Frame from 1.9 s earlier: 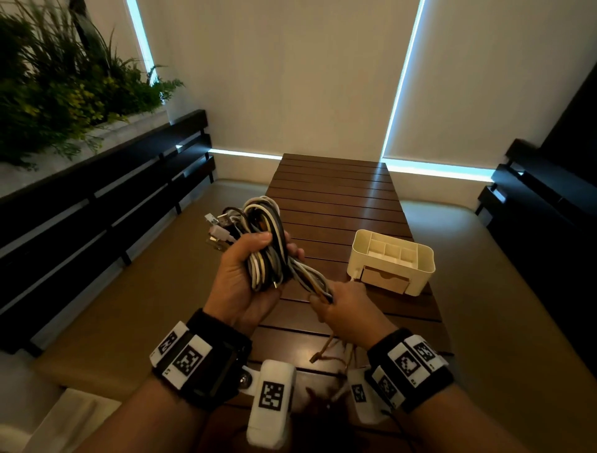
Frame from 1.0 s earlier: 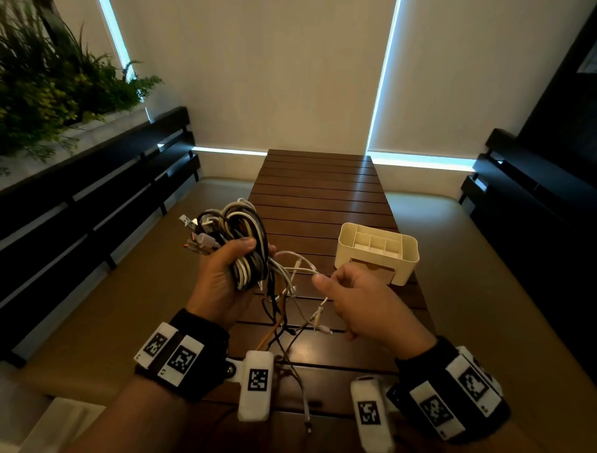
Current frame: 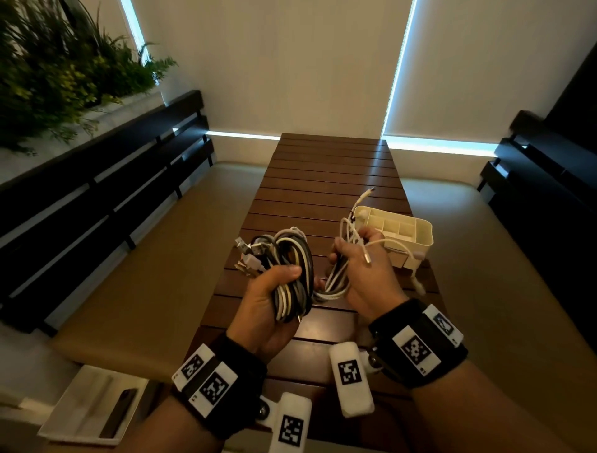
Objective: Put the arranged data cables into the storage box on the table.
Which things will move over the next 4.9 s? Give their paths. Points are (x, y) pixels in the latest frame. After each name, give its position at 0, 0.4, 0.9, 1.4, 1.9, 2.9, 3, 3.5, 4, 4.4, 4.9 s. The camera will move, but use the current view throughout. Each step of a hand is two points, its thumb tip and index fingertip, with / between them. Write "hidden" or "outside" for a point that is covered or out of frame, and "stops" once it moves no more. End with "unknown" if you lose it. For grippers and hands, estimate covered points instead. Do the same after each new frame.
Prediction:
bundle of black and white data cables: (287, 271) (301, 263) (325, 255) (329, 237) (308, 226) (311, 251) (308, 251) (294, 243) (301, 247) (295, 243) (294, 240)
left hand: (306, 274)/(310, 261) (314, 269)/(325, 241) (345, 266)/(348, 237) (346, 244)/(348, 222) (325, 221)/(328, 224) (324, 255)/(329, 239) (321, 253)/(325, 241) (309, 253)/(315, 240) (312, 259)/(322, 241) (304, 253)/(319, 239) (305, 249)/(320, 231)
right hand: (335, 239)/(346, 229) (335, 222)/(346, 214) (342, 206)/(346, 206) (344, 195)/(345, 201) (352, 238)/(377, 206) (330, 252)/(325, 253) (328, 254)/(322, 253) (327, 215)/(310, 231) (326, 243)/(311, 201) (321, 252)/(331, 194) (317, 246)/(322, 230)

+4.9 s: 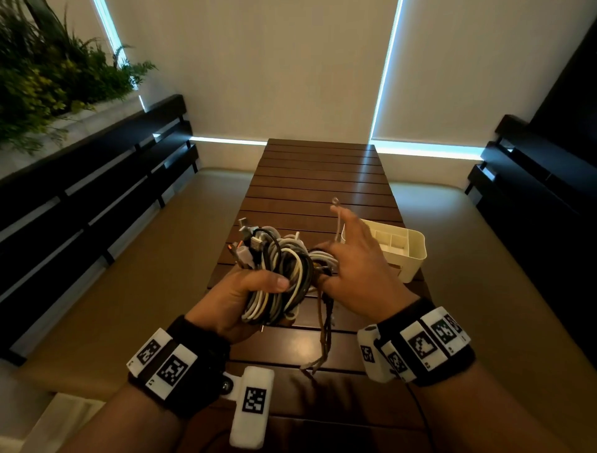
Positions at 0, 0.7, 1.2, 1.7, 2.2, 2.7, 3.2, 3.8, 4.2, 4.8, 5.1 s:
bundle of black and white data cables: (278, 271) (255, 261) (265, 262) (280, 258) (290, 255) (286, 261) (267, 239) (278, 253) (287, 271) (293, 267) (299, 264)
left hand: (289, 287)/(307, 263) (262, 278)/(279, 249) (277, 283)/(290, 240) (299, 275)/(302, 248) (301, 264)/(300, 229) (299, 276)/(307, 239) (289, 247)/(288, 218) (292, 264)/(297, 233) (298, 278)/(302, 247) (305, 290)/(317, 252) (315, 285)/(322, 246)
right hand: (304, 274)/(310, 254) (379, 212)/(366, 227) (300, 269)/(291, 256) (321, 226)/(306, 217) (333, 221)/(305, 217) unknown

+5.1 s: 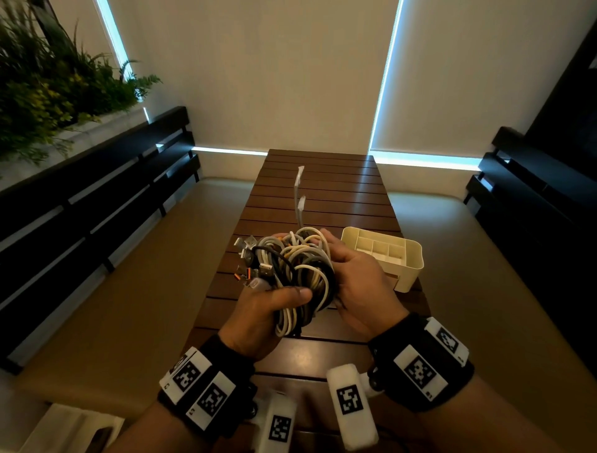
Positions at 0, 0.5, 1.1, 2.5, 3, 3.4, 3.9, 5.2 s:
bundle of black and white data cables: (295, 274) (290, 271) (289, 271) (268, 277) (270, 279) (289, 292) (291, 310) (262, 340)
cream storage box with compartments: (382, 258) (382, 258) (382, 258) (382, 258) (382, 258) (382, 258) (379, 256) (328, 311)
small pinkish box drawer: (388, 280) (388, 280) (388, 280) (388, 280) (388, 280) (388, 280) (388, 280) (322, 353)
left hand: (309, 294)/(316, 256) (299, 280)/(310, 253) (294, 281)/(315, 252) (278, 293)/(289, 254) (282, 284)/(293, 255) (301, 297)/(306, 270) (303, 315)/(299, 292) (275, 347)/(276, 322)
right hand: (311, 259)/(299, 238) (310, 259)/(302, 251) (318, 243)/(307, 241) (300, 262)/(296, 231) (297, 266)/(294, 264) (313, 288)/(318, 293) (372, 271)/(375, 260) (338, 350)/(337, 343)

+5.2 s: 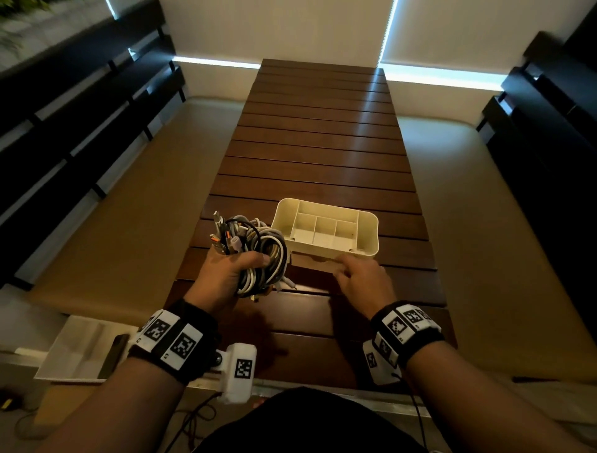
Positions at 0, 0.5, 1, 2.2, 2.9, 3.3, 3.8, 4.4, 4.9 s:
bundle of black and white data cables: (256, 252) (247, 263) (339, 280) (314, 294) (300, 281) (302, 284) (295, 285) (292, 283) (306, 284)
small pinkish box drawer: (317, 264) (314, 278) (320, 304) (303, 292) (304, 286) stops
left hand: (269, 259)/(271, 235) (257, 271)/(258, 241) (347, 299)/(342, 254) (311, 317)/(322, 253) (295, 293)/(290, 263) (299, 291)/(298, 264) (279, 296)/(280, 263) (285, 290)/(288, 264) (298, 288)/(290, 266)
right hand: (334, 266)/(333, 260) (331, 297)/(334, 297) (339, 320)/(333, 304) (316, 301)/(312, 268) (307, 292)/(305, 257) (300, 286)/(298, 268) (300, 290)/(299, 271) (299, 291)/(297, 266) (312, 298)/(314, 263)

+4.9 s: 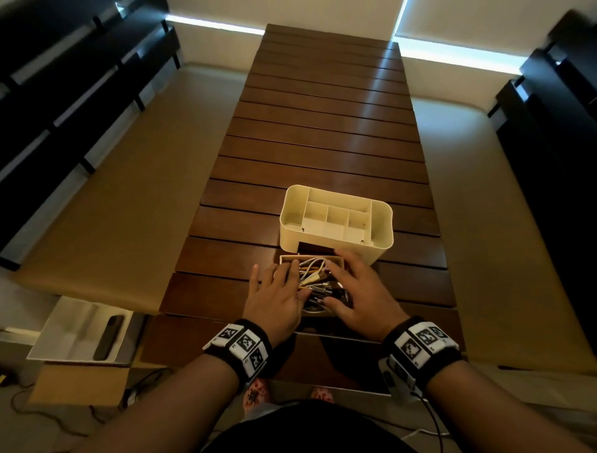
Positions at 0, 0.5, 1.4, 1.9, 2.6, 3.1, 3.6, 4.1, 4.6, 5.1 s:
cream storage box with compartments: (336, 223) (336, 223) (336, 223) (336, 223) (336, 223) (331, 217) (323, 233) stops
left hand: (307, 287)/(297, 261) (308, 290)/(298, 258) (324, 286)/(325, 257) (326, 293)/(324, 264) (300, 327)/(312, 288) (304, 307)/(321, 275) (303, 306)/(317, 281) (311, 310)/(319, 275) (327, 279)/(325, 215) (325, 274)/(321, 214)
right hand: (322, 299)/(324, 260) (330, 300)/(323, 282) (332, 296)/(329, 279) (332, 286)/(325, 260) (328, 288)/(322, 267) (340, 245)/(330, 225) (346, 262)/(325, 245) (327, 304)/(321, 242) (325, 305)/(323, 242) (330, 295)/(323, 273)

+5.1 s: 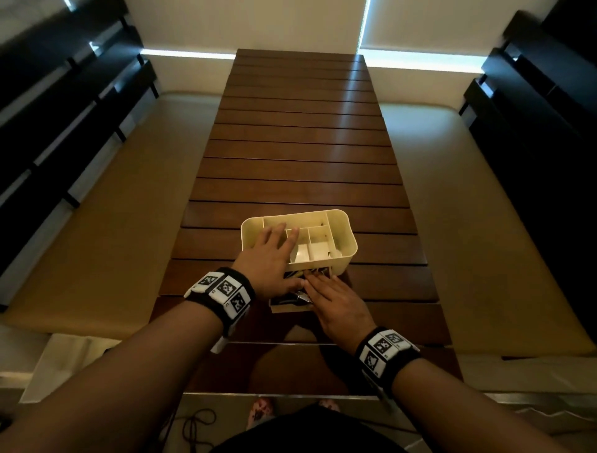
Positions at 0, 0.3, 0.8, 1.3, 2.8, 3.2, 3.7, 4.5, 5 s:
left hand: (305, 283)/(296, 225) (300, 292)/(296, 225) (301, 286)/(296, 226) (302, 283)/(297, 228) (305, 283)/(301, 230) (304, 285)/(302, 229) (302, 278)/(302, 230) (301, 304)/(303, 235) (304, 288)/(301, 236)
right hand: (312, 303)/(304, 282) (311, 302)/(304, 280) (312, 294)/(303, 281) (307, 295)/(305, 276) (307, 299)/(308, 290) (315, 288)/(315, 243) (308, 281)/(314, 247) (311, 307)/(310, 247) (320, 288)/(312, 252)

